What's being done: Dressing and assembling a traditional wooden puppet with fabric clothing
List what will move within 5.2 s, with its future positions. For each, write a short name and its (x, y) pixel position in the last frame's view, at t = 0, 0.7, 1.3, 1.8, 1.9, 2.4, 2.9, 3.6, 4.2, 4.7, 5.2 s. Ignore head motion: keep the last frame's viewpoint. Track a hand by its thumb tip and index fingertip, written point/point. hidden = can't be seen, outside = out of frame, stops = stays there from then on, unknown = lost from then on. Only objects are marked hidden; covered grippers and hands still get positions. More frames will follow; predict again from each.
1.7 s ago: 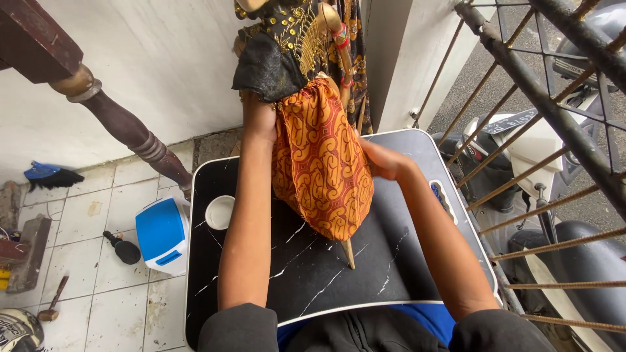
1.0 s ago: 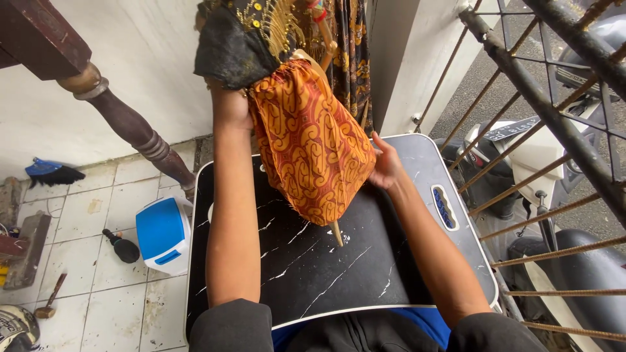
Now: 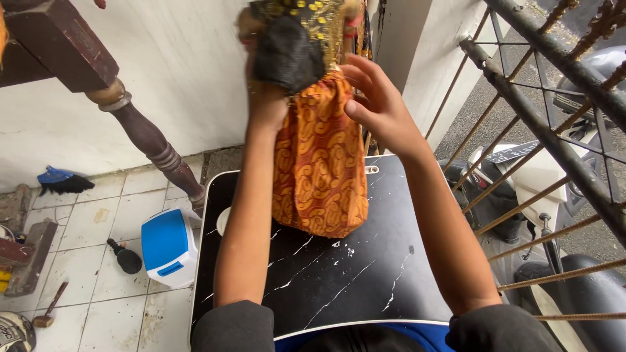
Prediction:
wooden puppet with orange batik skirt: (315, 112) (337, 109) (322, 124) (348, 123) (348, 125) (334, 141) (326, 124) (305, 121) (294, 132) (270, 121) (257, 84)
left hand: (323, 84)/(315, 54) (278, 163)/(281, 163) (272, 195)/(286, 197) (250, 246)/(247, 240) (240, 222)/(237, 221) (327, 111)/(328, 85) (321, 75)/(310, 70) (291, 65)/(288, 65) (307, 81)/(287, 71) (277, 74)/(259, 64) (266, 37)/(246, 29)
right hand: (348, 104)/(346, 59) (343, 68)/(348, 48) (331, 90)/(334, 72) (372, 76)/(371, 62) (370, 76)/(369, 66) (339, 102)/(336, 84) (362, 110)/(352, 113) (355, 179)/(338, 172) (286, 167)/(292, 134) (290, 128)/(281, 110) (251, 61)/(266, 18)

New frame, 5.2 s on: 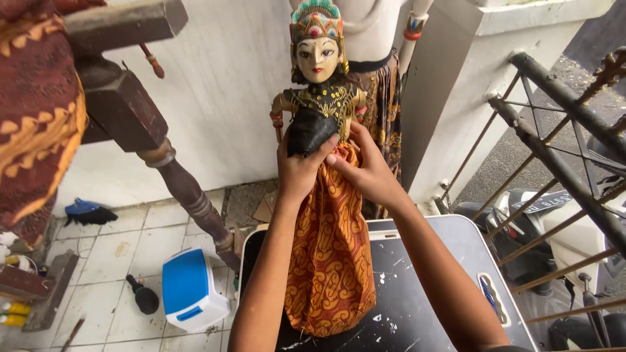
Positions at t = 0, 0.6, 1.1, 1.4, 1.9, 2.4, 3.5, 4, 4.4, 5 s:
wooden puppet with orange batik skirt: (325, 176) (282, 91) outside outside outside outside outside outside outside (134, 10)
left hand: (337, 135)/(316, 125) (293, 68)/(260, 39) (210, 37)/outside (174, 19)/outside outside outside (123, 12)/outside outside outside outside
right hand: (324, 159)/(336, 116) (256, 96)/(281, 13) outside outside outside outside outside outside outside outside

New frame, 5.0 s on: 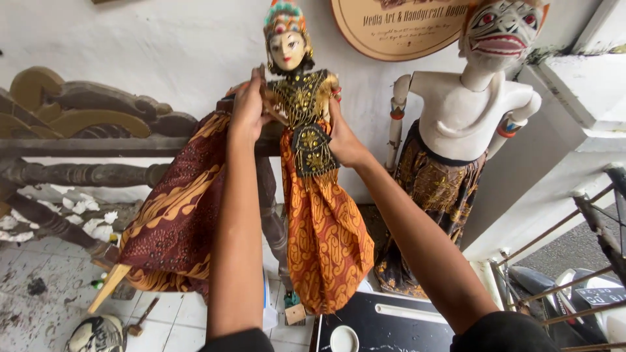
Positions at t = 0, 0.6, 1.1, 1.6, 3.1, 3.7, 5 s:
wooden puppet with orange batik skirt: (315, 161) (318, 157) (331, 157) (328, 163) (291, 166) (295, 164) (299, 159)
left hand: (255, 69)/(267, 83) (245, 92)/(251, 91) (275, 64)/(274, 61) (271, 81)/(273, 76) (292, 174)/(284, 174) (293, 167)/(284, 158) (295, 159)/(283, 143)
right hand: (305, 139)/(331, 99) (301, 137)/(334, 89) (322, 137)/(333, 90) (320, 148)/(339, 104) (309, 118)/(311, 98) (322, 120)/(316, 111) (330, 121)/(329, 119)

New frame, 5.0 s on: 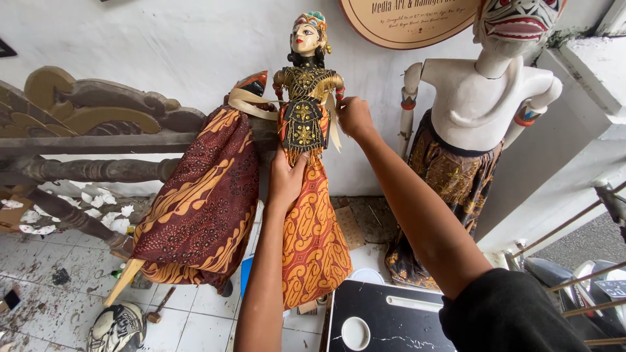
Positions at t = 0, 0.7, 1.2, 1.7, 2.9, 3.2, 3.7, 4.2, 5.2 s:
wooden puppet with orange batik skirt: (308, 152) (305, 154) (303, 159) (302, 163) (304, 172) (302, 172) (302, 173) (304, 181) (305, 196)
left hand: (304, 153)/(292, 136) (301, 149)/(287, 136) (299, 150)/(286, 140) (301, 158)/(290, 145) (299, 160)/(298, 153) (298, 160)/(295, 157) (299, 159)/(298, 158) (300, 160)/(297, 158) (304, 167)/(279, 154)
right hand: (340, 113)/(338, 110) (335, 112)/(340, 104) (336, 112)/(334, 88) (340, 114)/(340, 86) (349, 116)/(343, 101) (339, 118)/(339, 109) (335, 105)/(337, 103) (343, 113)/(344, 93) (306, 121)/(301, 101)

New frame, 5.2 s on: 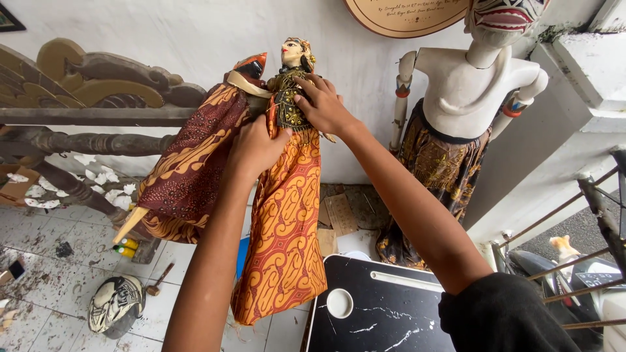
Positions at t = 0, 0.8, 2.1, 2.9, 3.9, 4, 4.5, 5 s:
wooden puppet with orange batik skirt: (291, 161) (289, 166) (411, 197) (411, 197) (411, 197) (411, 197) hidden hidden
left hand: (290, 132)/(269, 122) (287, 93)/(280, 78) (508, 209)/(516, 208) (465, 251)/(469, 258) (484, 276)/(487, 282) (492, 281)/(495, 289) outside outside
right hand: (296, 95)/(293, 77) (309, 90)/(305, 73) (554, 230)/(530, 222) (490, 265)/(479, 260) (517, 294)/(506, 288) (526, 300)/(516, 294) outside outside

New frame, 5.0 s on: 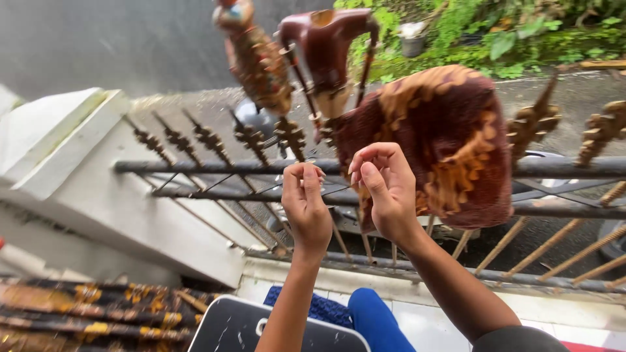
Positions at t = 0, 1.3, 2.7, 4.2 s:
maroon and tan batik cloth: (435, 147) (393, 170) (278, 183) outside
left hand: (305, 167)/(318, 176) (418, 81)/(424, 76) (158, 230)/(162, 222) outside
right hand: (366, 164)/(360, 157) (447, 98)/(462, 72) (307, 215)/(323, 224) outside

